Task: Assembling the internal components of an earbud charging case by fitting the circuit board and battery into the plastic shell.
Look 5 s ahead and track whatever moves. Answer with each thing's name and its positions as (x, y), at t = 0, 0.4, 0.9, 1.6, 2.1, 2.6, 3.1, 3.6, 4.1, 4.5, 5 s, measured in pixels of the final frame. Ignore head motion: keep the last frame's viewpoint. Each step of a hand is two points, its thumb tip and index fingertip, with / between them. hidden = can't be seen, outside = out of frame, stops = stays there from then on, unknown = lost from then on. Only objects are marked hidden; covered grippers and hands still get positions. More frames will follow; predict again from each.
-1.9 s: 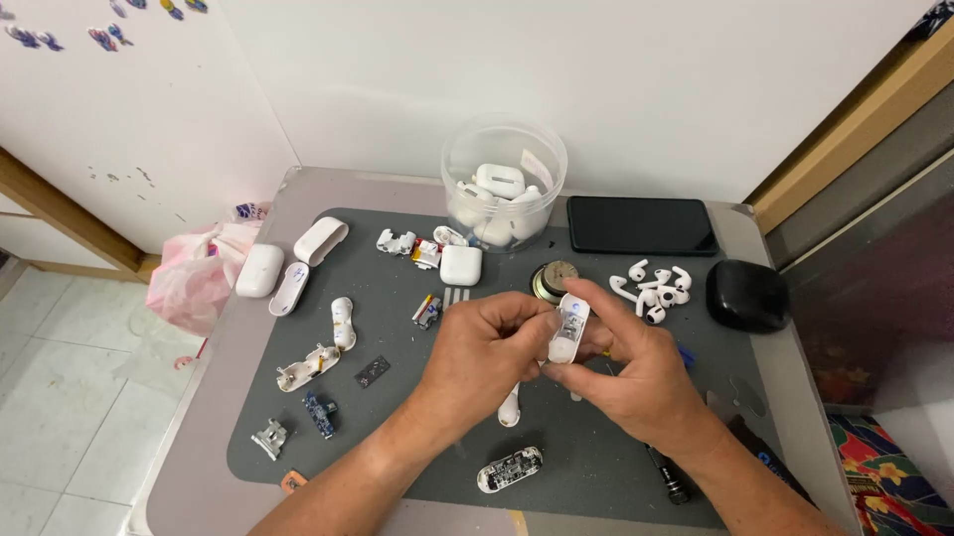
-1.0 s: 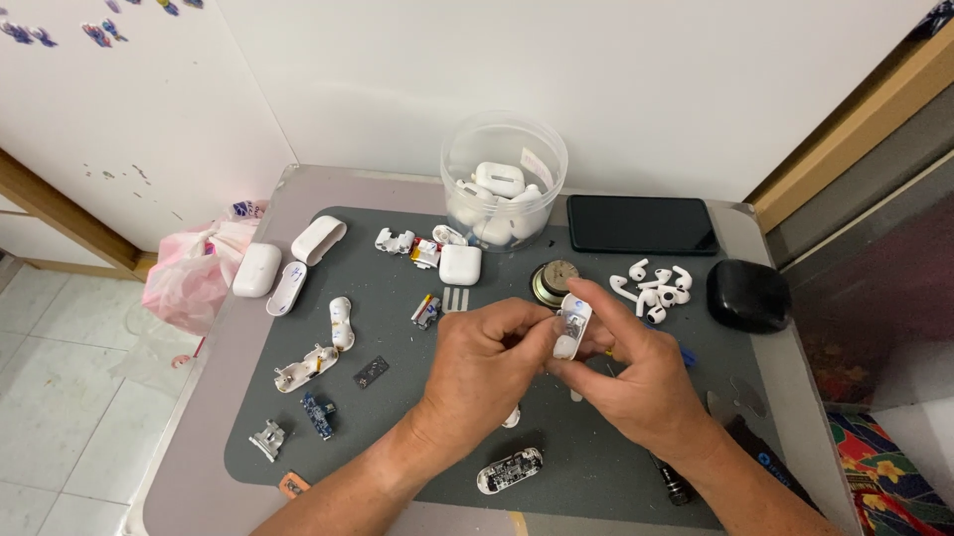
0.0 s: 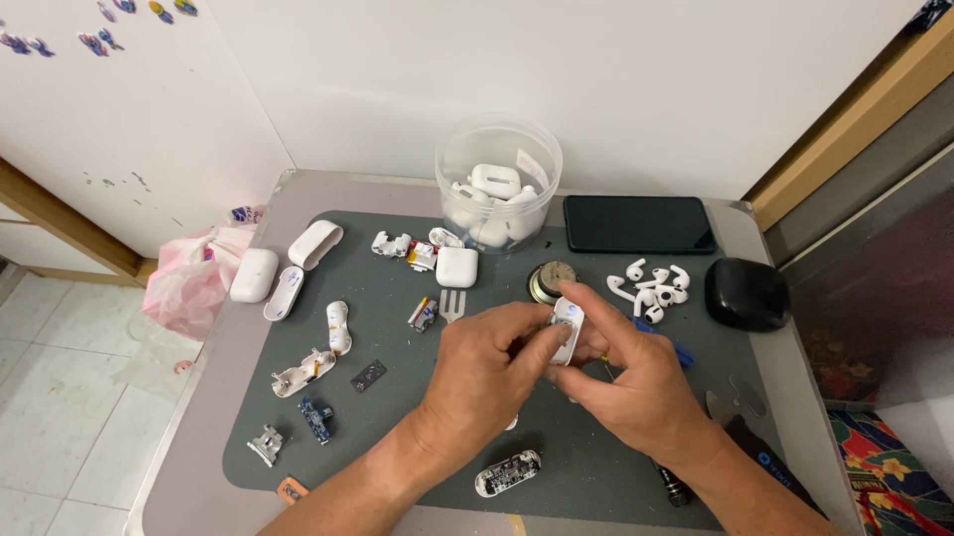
left hand: (557, 328)/(558, 329) (567, 329)/(548, 350) (553, 328)/(540, 356) (563, 339)/(578, 306) (560, 331)/(568, 302) (562, 331)/(570, 345) (557, 328)/(564, 331) (553, 324)/(563, 327) (548, 327)/(557, 334) (546, 320)/(556, 330) (557, 328)/(558, 325)
right hand: (552, 370)/(565, 286) (548, 374)/(565, 294) (548, 382)/(562, 294) (584, 341)/(576, 291) (581, 337)/(580, 282) (582, 335)/(577, 291) (601, 321)/(578, 280) (593, 319)/(575, 279) (582, 321)/(565, 284) stops

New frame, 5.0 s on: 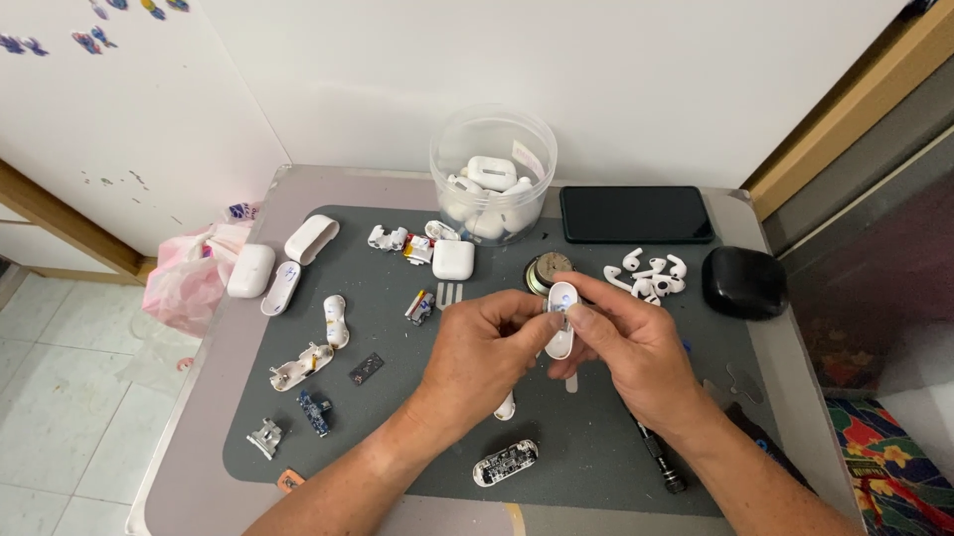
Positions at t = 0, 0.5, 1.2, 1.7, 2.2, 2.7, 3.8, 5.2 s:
white case lid with metal hinge: (560, 319) (562, 315) (560, 315) (563, 306) (561, 310) (568, 307) (575, 306) (560, 313)
left hand: (551, 320)/(553, 317) (551, 317)/(547, 329) (538, 308)/(532, 345) (542, 305)/(531, 346) (540, 303)/(532, 345) (555, 319)/(555, 304) (558, 319)/(561, 321) (545, 319)/(545, 337)
right hand: (574, 313)/(558, 276) (576, 319)/(560, 279) (577, 317)/(560, 280) (574, 322)/(563, 283) (569, 327)/(560, 287) (583, 312)/(571, 273) (590, 314)/(578, 270) (569, 331)/(562, 275)

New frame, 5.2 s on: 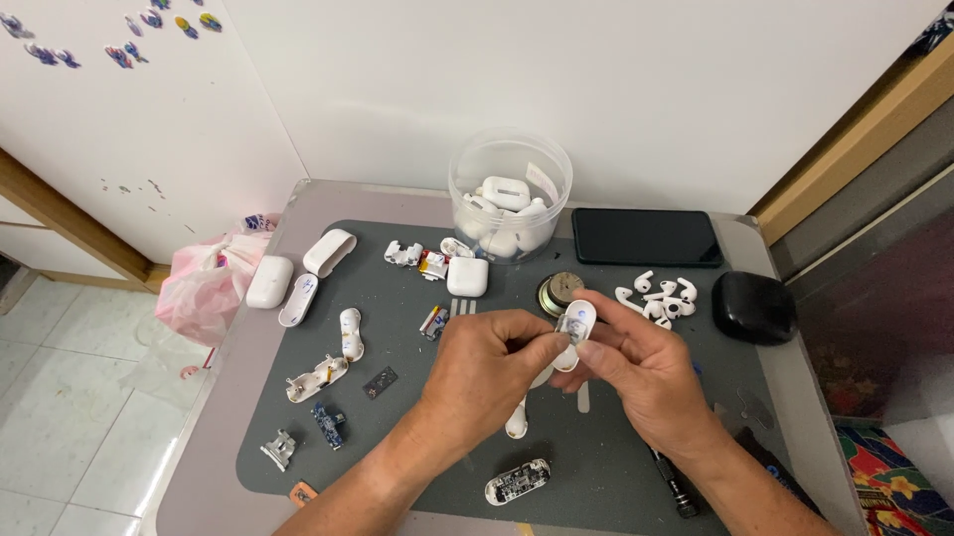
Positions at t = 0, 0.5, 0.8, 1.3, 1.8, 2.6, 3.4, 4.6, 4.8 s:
white case lid with metal hinge: (574, 332) (573, 333) (576, 334) (593, 336) (589, 335) (585, 339) stops
left hand: (560, 337)/(559, 356) (563, 340)/(559, 361) (567, 340)/(584, 338) (576, 347)/(572, 369) (576, 345)/(576, 366) (574, 340)/(586, 350) (570, 339)/(575, 347) (567, 340)/(572, 372) (563, 350)/(564, 346)

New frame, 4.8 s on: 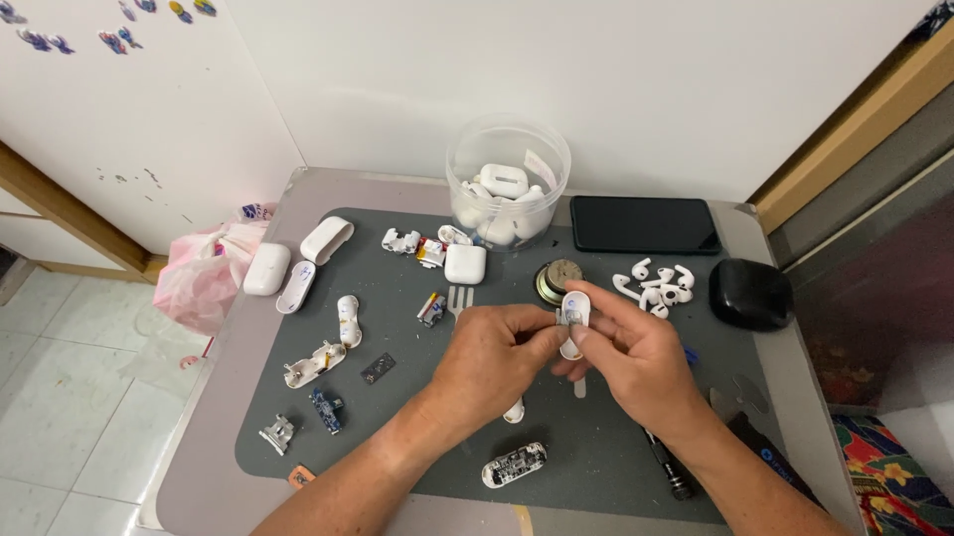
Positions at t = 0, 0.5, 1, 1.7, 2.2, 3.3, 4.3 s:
white case lid with metal hinge: (574, 325) (628, 290) (621, 290) (601, 303) (570, 318) (554, 345) (565, 336)
white plastic lid liner: (514, 411) (514, 411) (515, 391) (541, 361) (565, 333) (563, 343) (567, 333)
left hand: (559, 334)/(561, 331) (505, 272)/(513, 267) (519, 386)/(511, 364) (508, 328)/(516, 317) (564, 316)/(569, 310) (557, 307)/(558, 304) (589, 341)/(559, 363)
right hand: (576, 334)/(570, 284) (636, 286)/(622, 258) (627, 287)/(617, 262) (609, 298)/(597, 269) (572, 329)/(562, 286) (551, 359)/(545, 304) (549, 367)/(569, 402)

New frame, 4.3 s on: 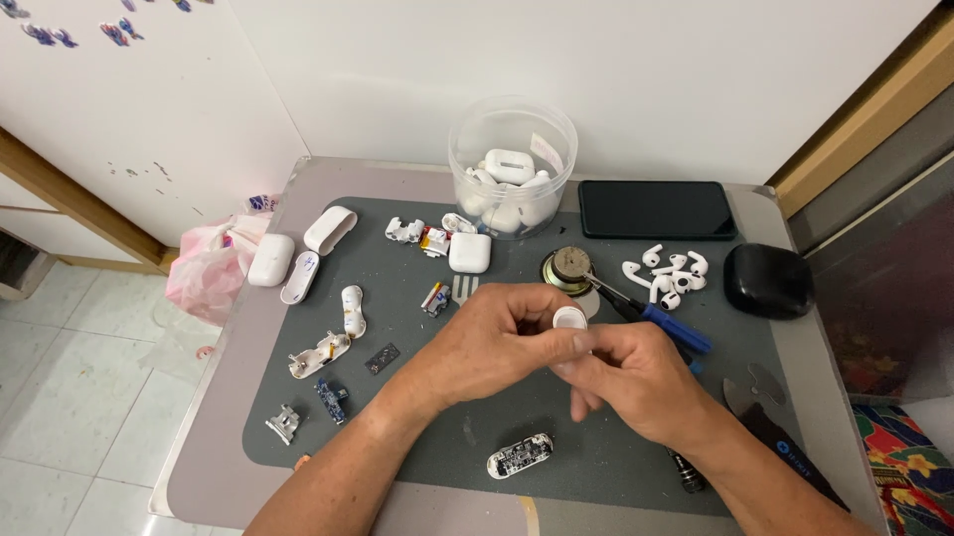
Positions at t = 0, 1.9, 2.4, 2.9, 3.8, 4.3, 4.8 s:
white case lid with metal hinge: (569, 326) (543, 266) (567, 279) (566, 278) (569, 282) (584, 281) (579, 300)
white plastic lid liner: (569, 323) (538, 266) (559, 281) (557, 281) (575, 282) (583, 282) (577, 303)
case inner frame with black circuit board: (520, 456) (520, 456) (520, 456) (520, 456) (530, 442) (535, 435) (535, 280)
left hand: (593, 332)/(562, 354) (555, 286)/(549, 225) (566, 294)/(569, 245) (571, 292)/(577, 252) unknown
right hand: (554, 358)/(574, 393) (772, 335)/(771, 342) unknown

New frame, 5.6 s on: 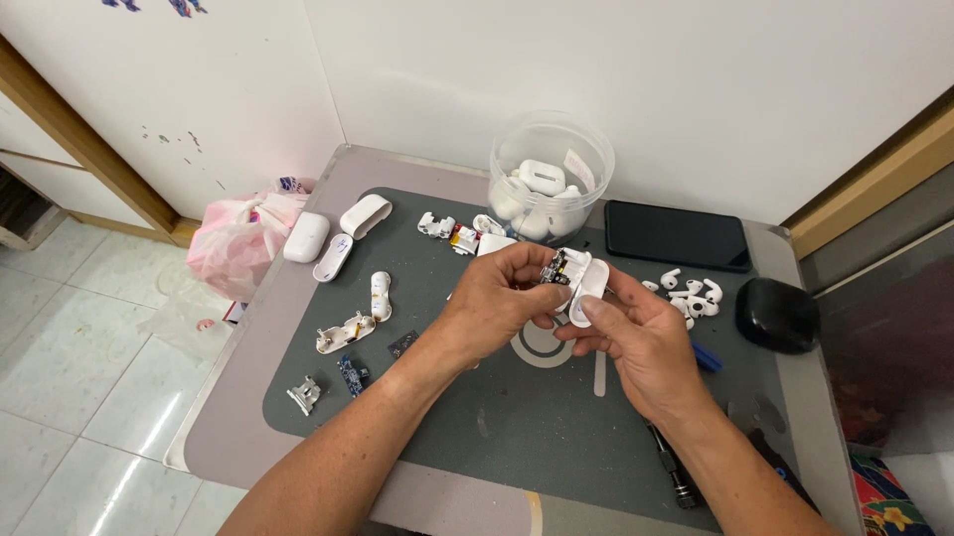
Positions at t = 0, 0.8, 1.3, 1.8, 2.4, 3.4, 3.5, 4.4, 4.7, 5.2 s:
left hand: (568, 298)/(567, 267) (560, 293)/(557, 244) (568, 308)/(568, 250) (561, 296)/(558, 255) (564, 304)/(562, 258) (558, 299)/(553, 255) (561, 305)/(560, 262) (570, 304)/(564, 253) (567, 308)/(565, 263) (569, 306)/(567, 261)
right hand: (587, 305)/(587, 266) (604, 291)/(596, 273) (592, 296)/(592, 285) (622, 318)/(596, 280) (597, 305)/(602, 266) (605, 301)/(607, 265) (602, 301)/(604, 267) (596, 305)/(612, 268) stops

